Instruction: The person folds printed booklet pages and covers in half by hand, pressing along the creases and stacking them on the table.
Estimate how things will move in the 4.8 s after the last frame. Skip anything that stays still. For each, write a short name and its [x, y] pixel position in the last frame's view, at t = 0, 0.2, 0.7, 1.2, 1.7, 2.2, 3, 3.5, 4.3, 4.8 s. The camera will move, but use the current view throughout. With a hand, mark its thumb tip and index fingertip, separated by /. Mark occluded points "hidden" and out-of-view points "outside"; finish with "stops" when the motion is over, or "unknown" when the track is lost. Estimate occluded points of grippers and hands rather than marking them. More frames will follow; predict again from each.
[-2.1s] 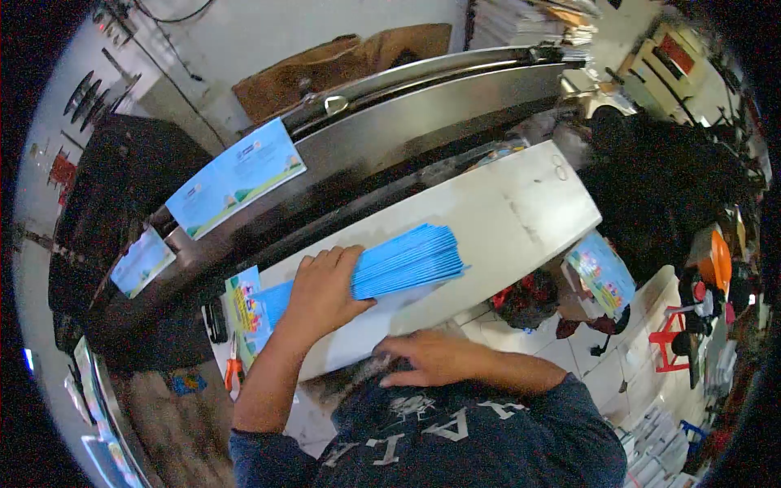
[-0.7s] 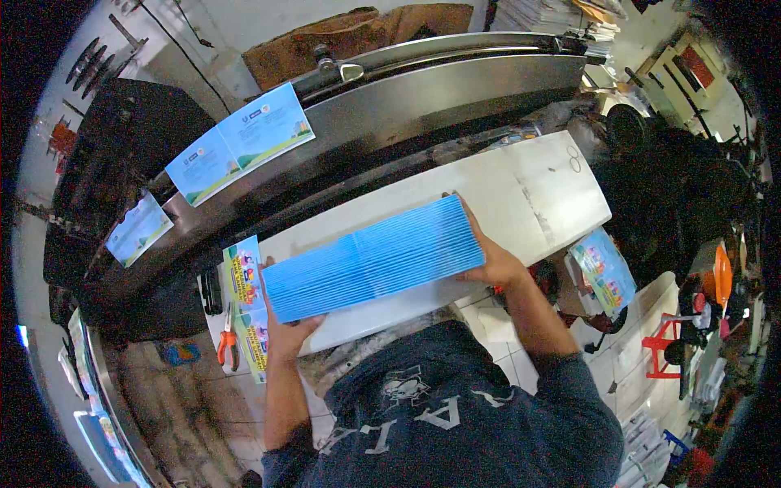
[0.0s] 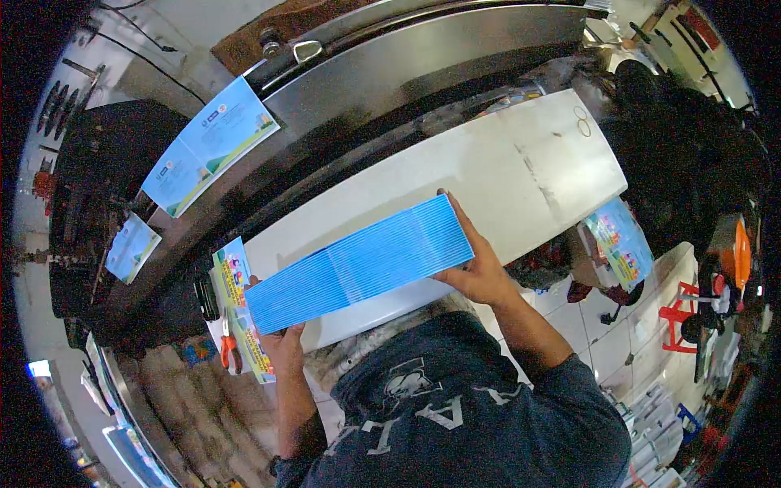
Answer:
stack of blue folded booklets: [356, 265] [358, 265] [359, 272] [340, 248] [337, 272] [334, 265] [331, 277] [327, 289] stops
left hand: [302, 316]/[261, 291] [302, 315]/[264, 293] [298, 316]/[269, 300] [290, 295]/[275, 279] [283, 280]/[279, 276] [324, 279]/[294, 248] [240, 305]/[226, 285] [248, 367]/[235, 359] [358, 329]/[336, 305] [346, 338]/[325, 317]
right hand: [427, 280]/[449, 192] [429, 277]/[450, 192] [430, 278]/[449, 196] [418, 253]/[429, 193] [344, 275]/[333, 216] [333, 274]/[331, 219] [368, 311]/[333, 270] [365, 316]/[327, 278] [307, 180]/[304, 158] [293, 184]/[284, 166]

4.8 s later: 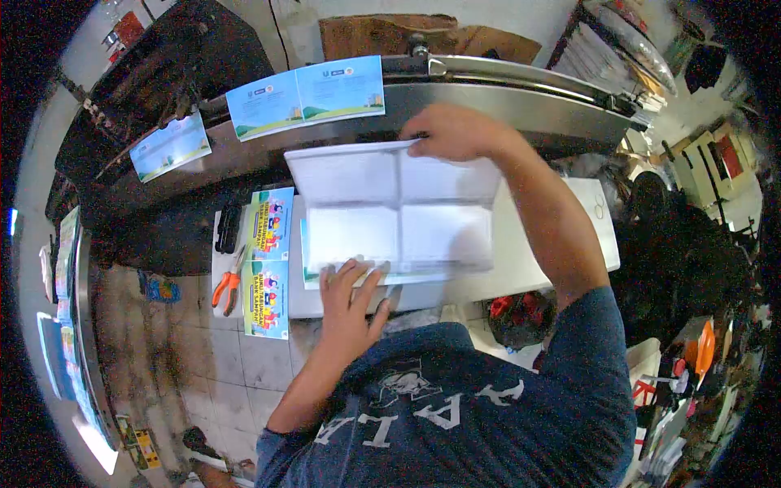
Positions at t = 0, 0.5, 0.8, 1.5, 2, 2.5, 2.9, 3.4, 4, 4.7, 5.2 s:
blue-covered booklet: [398, 207] [500, 81] [302, 97] [302, 97] [302, 97] [302, 97] [302, 97] [302, 97] [236, 118] [195, 142] [205, 126]
blue-covered booklet: hidden hidden hidden [395, 211] [389, 212] [415, 155] [493, 67] [416, 84] stops
left hand: [385, 302]/[378, 275] [342, 312]/[329, 292] [342, 318]/[331, 299] [385, 302]/[371, 274] [371, 308]/[367, 280] [298, 318]/[280, 306] [367, 339]/[360, 321] [379, 338]/[374, 324] [188, 158]/[191, 164] [156, 162]/[152, 165] [236, 111]/[231, 113]
right hand: [414, 154]/[406, 139] [541, 110]/[531, 94] [411, 270]/[397, 224] [396, 156]/[390, 143] [397, 157]/[385, 143] [473, 102]/[463, 89] [527, 115]/[514, 94] [406, 292]/[389, 248] [404, 291]/[390, 252] [394, 288]/[389, 250] [403, 286]/[391, 255]

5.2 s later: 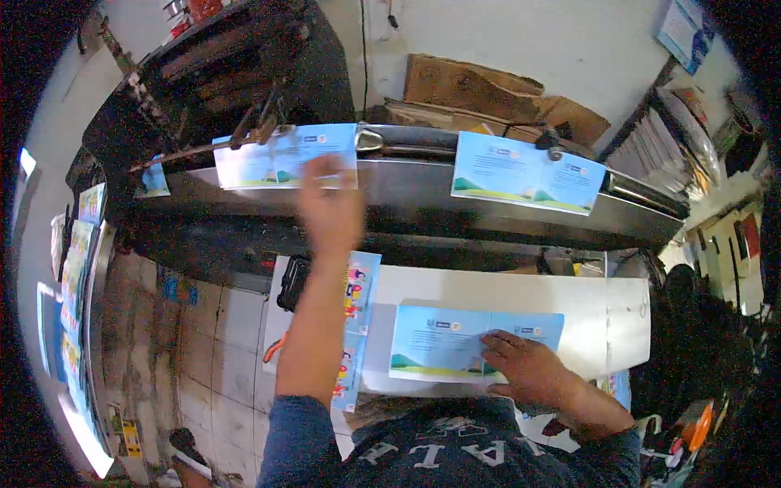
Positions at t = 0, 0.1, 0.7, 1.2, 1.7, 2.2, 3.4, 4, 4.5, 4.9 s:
blue-covered booklet: [527, 173] [527, 173] [305, 276] [257, 431] [319, 434] [330, 429] [316, 364] [383, 142] [218, 185] [218, 185]
blue-covered booklet: hidden hidden hidden [466, 346] [457, 344] [504, 78] hidden hidden hidden hidden
left hand: [348, 165]/[336, 161] [460, 160]/[432, 150] [158, 350]/[131, 321] [234, 470]/[232, 464] [298, 447]/[296, 447] [312, 438]/[309, 438] [241, 450]/[218, 429] [278, 417]/[243, 394] [280, 414]/[264, 404] [320, 426]/[316, 421]
right hand: [494, 386]/[487, 356] [491, 389]/[483, 359] [490, 380]/[481, 349] [524, 340]/[517, 326] [525, 322]/[518, 295] [587, 83]/[564, 47] [404, 356]/[392, 309] [463, 132]/[482, 122] [485, 403]/[483, 350] [532, 326]/[529, 312]

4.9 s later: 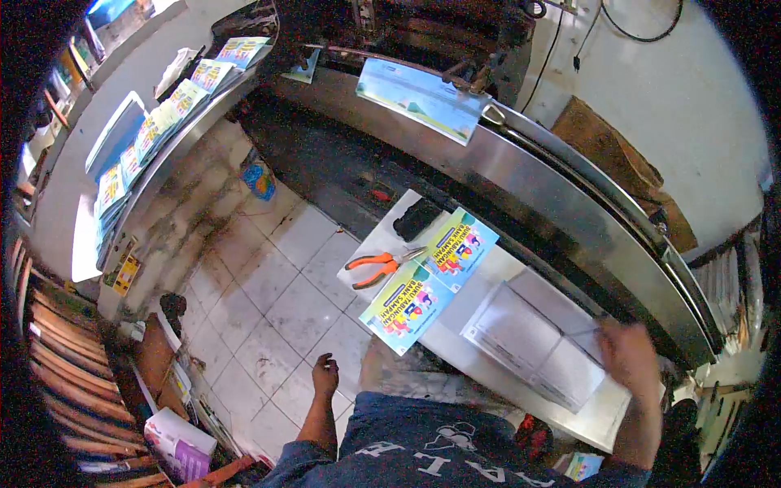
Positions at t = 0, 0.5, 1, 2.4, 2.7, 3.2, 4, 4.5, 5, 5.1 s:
blue-covered booklet: [543, 335] [638, 143] [471, 335] [432, 309] [419, 303] [468, 304] [483, 305] [468, 311] [608, 109] [546, 159]
left hand: [333, 361]/[331, 355] [343, 363]/[343, 359] [429, 360]/[458, 331] [396, 326]/[438, 296] [434, 348]/[456, 317] [405, 344]/[435, 301] [429, 344]/[458, 308] [412, 346]/[436, 299] [401, 373]/[410, 343] [409, 375]/[405, 353]
right hand: [602, 341]/[602, 330] [688, 140]/[691, 128] [556, 350]/[551, 328] [500, 373]/[510, 324] [462, 414]/[477, 347] [552, 326]/[539, 284] [570, 304]/[578, 231] [559, 310]/[559, 244] [631, 160]/[634, 146] [562, 192]/[562, 175]

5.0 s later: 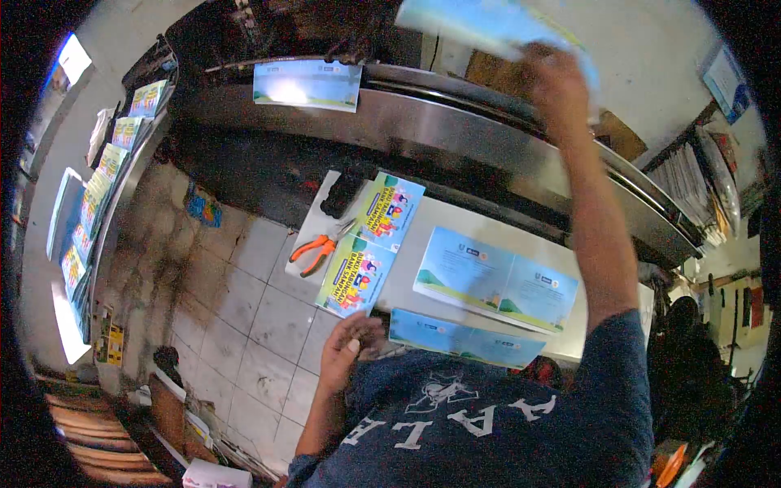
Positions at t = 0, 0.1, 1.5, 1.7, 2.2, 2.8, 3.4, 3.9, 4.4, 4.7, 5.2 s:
blue-covered booklet: [498, 34] [453, 101] [452, 108] stops
blue-covered booklet: [466, 338] [466, 338] [492, 283] [503, 273] [508, 241] [461, 249] [450, 257] [446, 250] [427, 6] [399, 107] [399, 107]
left hand: [357, 342]/[361, 311] [372, 344]/[365, 324] [417, 260]/[388, 233] [474, 317]/[477, 277] [481, 324]/[484, 289] [444, 357]/[456, 339] [423, 360]/[423, 345] [427, 357]/[425, 341] [420, 355]/[417, 346] [425, 354]/[421, 347] [431, 355]/[422, 348]
right hand: [523, 71]/[525, 57] [469, 126]/[465, 110] [495, 314]/[493, 279] [520, 257]/[517, 248] [513, 205]/[511, 194] [526, 226]/[521, 206] [552, 237]/[548, 210] [552, 231]/[549, 213] [519, 57]/[505, 34] [481, 249]/[485, 210] [532, 310]/[522, 276]

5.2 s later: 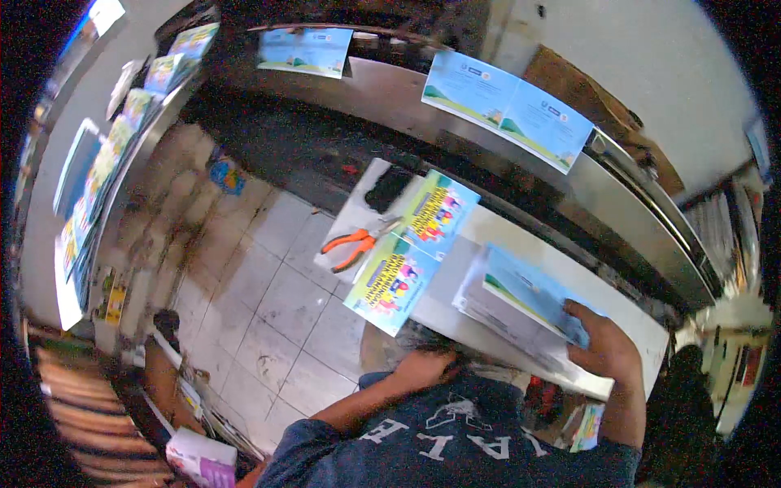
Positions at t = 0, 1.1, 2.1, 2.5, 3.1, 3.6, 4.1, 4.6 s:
blue-covered booklet: [535, 296] [343, 58] [343, 58] [343, 58] [343, 58] [343, 58] hidden hidden
blue-covered booklet: hidden hidden [594, 148] [509, 105] [349, 60] stops
blue-covered booklet: hidden hidden hidden hidden [535, 294] [561, 259] [524, 77] [523, 116]
right hand: [573, 347]/[570, 310] [536, 246]/[541, 208] [674, 169]/[672, 150] [542, 146]/[523, 116] [533, 354]/[543, 307] [618, 254]/[622, 239] [548, 95]/[540, 78] [525, 347]/[536, 301]

